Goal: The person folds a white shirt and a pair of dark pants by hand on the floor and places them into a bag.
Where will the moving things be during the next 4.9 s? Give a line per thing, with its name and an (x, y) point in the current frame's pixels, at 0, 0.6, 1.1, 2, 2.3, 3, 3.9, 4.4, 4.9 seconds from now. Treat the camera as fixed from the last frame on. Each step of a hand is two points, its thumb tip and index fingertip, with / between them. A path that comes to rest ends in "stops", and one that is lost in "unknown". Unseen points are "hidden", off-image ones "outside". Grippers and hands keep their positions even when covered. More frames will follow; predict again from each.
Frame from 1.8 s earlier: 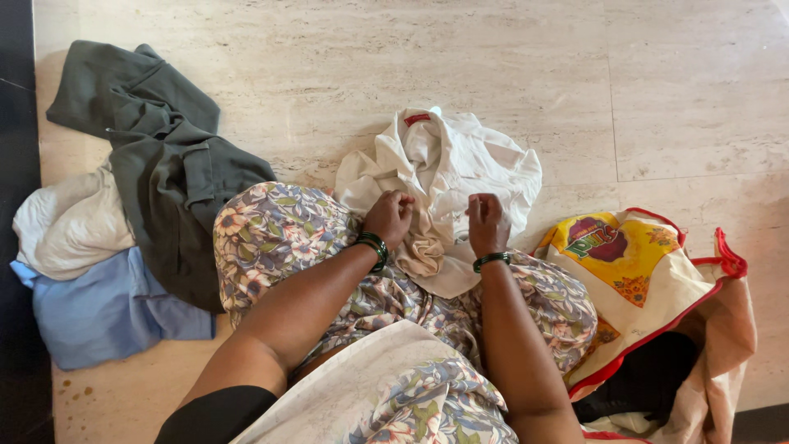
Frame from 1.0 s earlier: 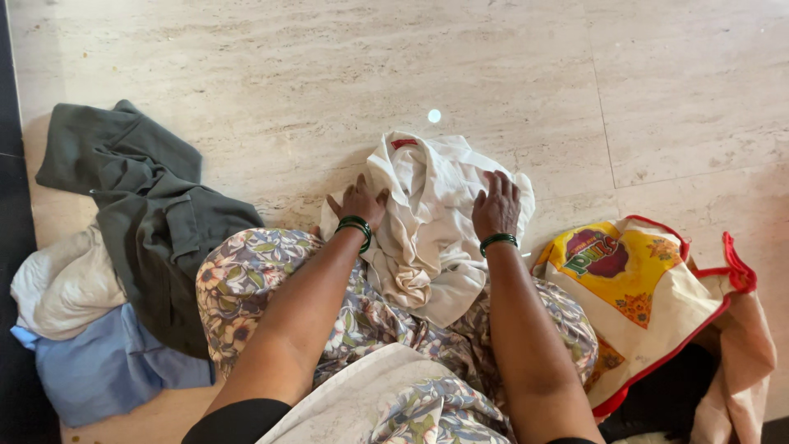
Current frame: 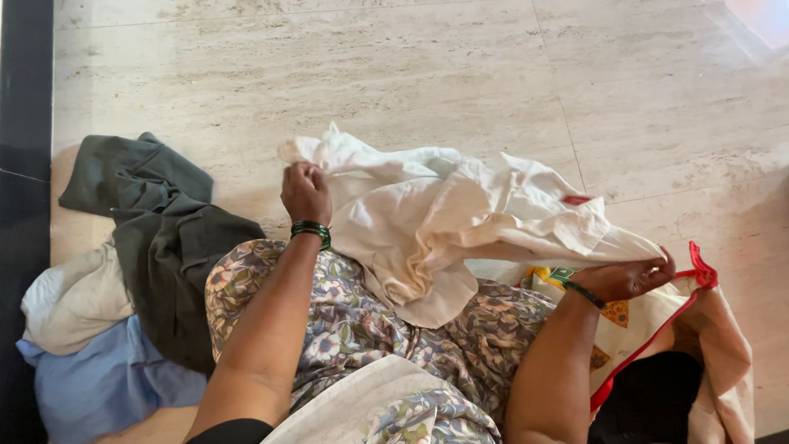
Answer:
white long-sleeved shirt: (450, 220) (409, 266) (441, 243) (463, 251) (466, 249) (475, 240) (654, 56) (438, 98) (425, 137)
left hand: (318, 173)/(314, 171) (384, 211)/(417, 183) (400, 227)/(398, 220) (406, 266)/(411, 233) (391, 219)/(389, 218) (291, 160)/(289, 156) unknown
right hand: (654, 253)/(653, 247) (477, 383)/(464, 388) (638, 260)/(637, 255) (735, 290)/(726, 292) (714, 281)/(712, 272) (774, 300)/(765, 289) outside (576, 205)/(577, 195) (525, 262)/(521, 237)

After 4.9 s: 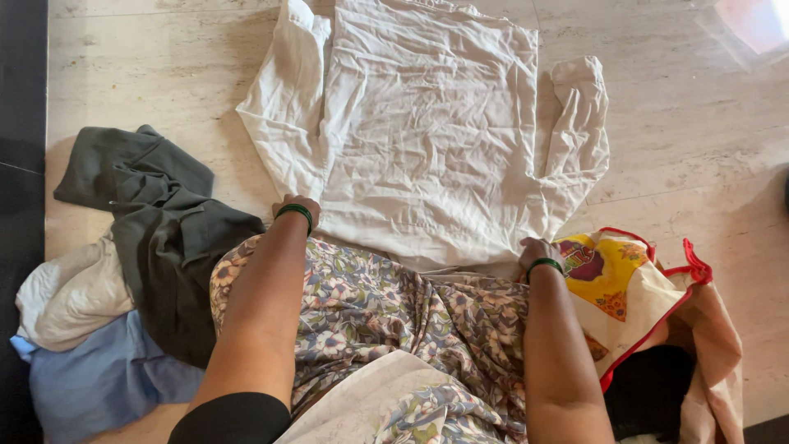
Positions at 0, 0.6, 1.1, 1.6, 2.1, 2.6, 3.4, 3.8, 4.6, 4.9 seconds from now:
white long-sleeved shirt: (429, 136) (429, 132) (426, 135) (425, 136) (466, 133) (475, 151) (408, 139) (383, 141) stops
left hand: (311, 217)/(312, 210) (350, 232)/(358, 220) (302, 185)/(267, 181) (283, 154)/(285, 155) (463, 164)/(472, 130) (395, 189)/(384, 175) (259, 139)/(250, 123) (394, 221)/(390, 191) (398, 218)/(387, 187) (392, 233)/(394, 199)
right hand: (525, 265)/(521, 241) (430, 266)/(420, 247) (426, 255)/(424, 235) (424, 255)/(422, 242) (424, 256)/(421, 242) (441, 233)/(443, 233) (412, 260)/(409, 245) (480, 223)/(497, 208) (484, 201)/(501, 177) (449, 169)/(452, 145)

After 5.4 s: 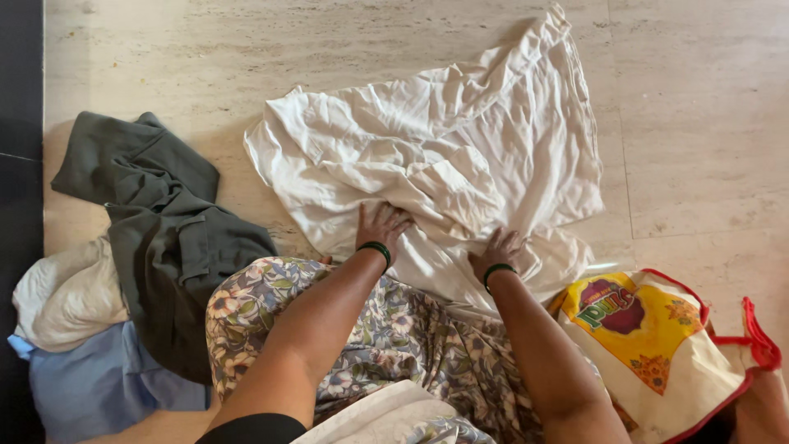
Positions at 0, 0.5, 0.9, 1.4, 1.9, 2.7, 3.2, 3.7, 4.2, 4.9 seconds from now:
white long-sleeved shirt: (438, 173) (422, 190) (426, 186) (425, 184) (427, 194) (423, 184) (433, 191) (436, 192) (440, 190) (429, 188)
left hand: (391, 241)/(408, 216) (367, 194)/(362, 186) (361, 160)/(345, 140) (354, 159)/(341, 149) (341, 167)/(331, 156) (370, 203)/(370, 186) (360, 189)/(359, 157) (365, 181)/(367, 165) (409, 149)/(403, 115) (389, 174)/(380, 141)
right hand: (468, 252)/(497, 227) (506, 229)/(507, 226) (532, 169)/(546, 148) (566, 161)/(577, 158) (513, 205)/(534, 184) (427, 219)/(462, 193) (549, 273)/(555, 238) (548, 300)/(544, 271) (584, 224)/(601, 226) (571, 164)/(579, 167)

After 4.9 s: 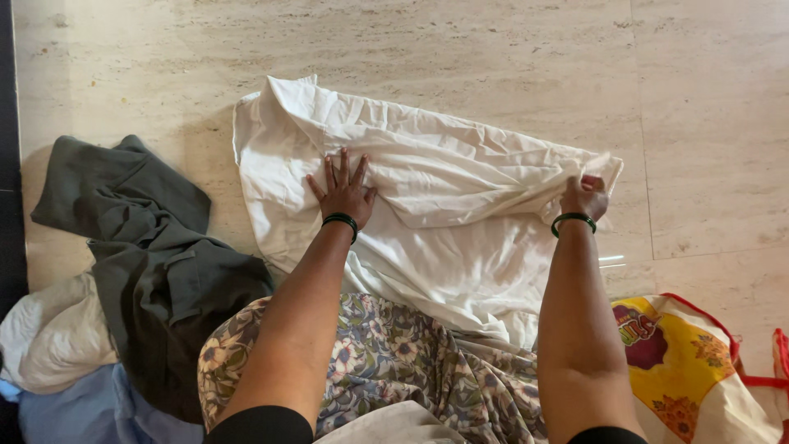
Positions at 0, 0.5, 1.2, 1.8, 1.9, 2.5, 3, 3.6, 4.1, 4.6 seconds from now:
white long-sleeved shirt: (419, 203) (424, 206) (421, 208) (421, 209) (419, 209) (431, 219) (423, 216) (410, 218) (409, 201) (442, 193)
left hand: (376, 191)/(365, 155) (368, 198)/(364, 161) (369, 200)/(355, 158) (320, 217)/(275, 200) (326, 223)/(281, 206) (367, 281)/(367, 217) (435, 291)/(433, 214) (300, 158)/(347, 116) (242, 126)/(235, 119) (424, 18)/outside
right hand: (571, 176)/(579, 179) (587, 224)/(588, 220) (592, 220)/(618, 222) (508, 324)/(538, 301) (501, 330)/(525, 309) (683, 304)/(672, 281) (529, 299)/(525, 272) (472, 332)/(495, 297) (534, 304)/(531, 295) (621, 235)/(619, 210)

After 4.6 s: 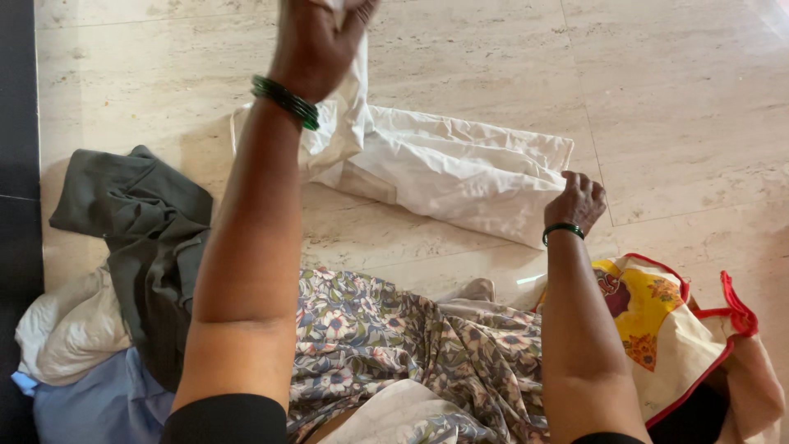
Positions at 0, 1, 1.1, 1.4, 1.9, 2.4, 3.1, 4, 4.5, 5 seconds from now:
left hand: (371, 4)/outside (309, 176)/(308, 154) (301, 164)/(303, 151) (294, 120)/(279, 116) (280, 142)/(277, 134) (298, 150)/(296, 130) (274, 139)/(274, 132) (271, 151)/(268, 141) (286, 147)/(248, 129) (276, 173)/(230, 156)
right hand: (566, 198)/(561, 177) (600, 143)/(583, 122) (606, 144)/(591, 121) (566, 190)/(579, 178) (536, 215)/(564, 212) (530, 222)/(526, 192) (598, 208)/(601, 206) (550, 193)/(550, 189) (553, 209)/(585, 205) (509, 217)/(524, 195)

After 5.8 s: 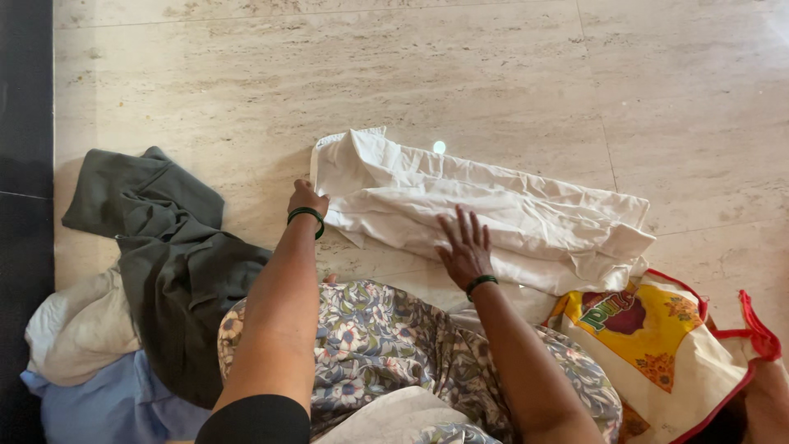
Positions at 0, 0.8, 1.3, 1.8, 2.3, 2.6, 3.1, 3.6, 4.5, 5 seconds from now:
white long-sleeved shirt: (475, 212) (404, 212) (405, 214) (409, 213) (406, 216) (411, 214) (486, 227) (491, 227) (483, 228) (422, 234)
left hand: (327, 197)/(306, 186) (401, 233)/(398, 194) (403, 239)/(400, 204) (275, 176)/(236, 174) (251, 185)/(237, 189) (263, 153)/(255, 145) (545, 321)/(568, 275) (434, 234)/(428, 204) (410, 240)/(395, 217) (378, 214)/(371, 186)
right hand: (440, 247)/(444, 215) (465, 232)/(482, 210) (511, 237)/(525, 223) (443, 249)/(448, 225) (449, 253)/(451, 229) (448, 252)/(450, 228) (574, 236)/(539, 226) (569, 221)/(575, 211) (455, 249)/(461, 223) (476, 238)/(501, 219)

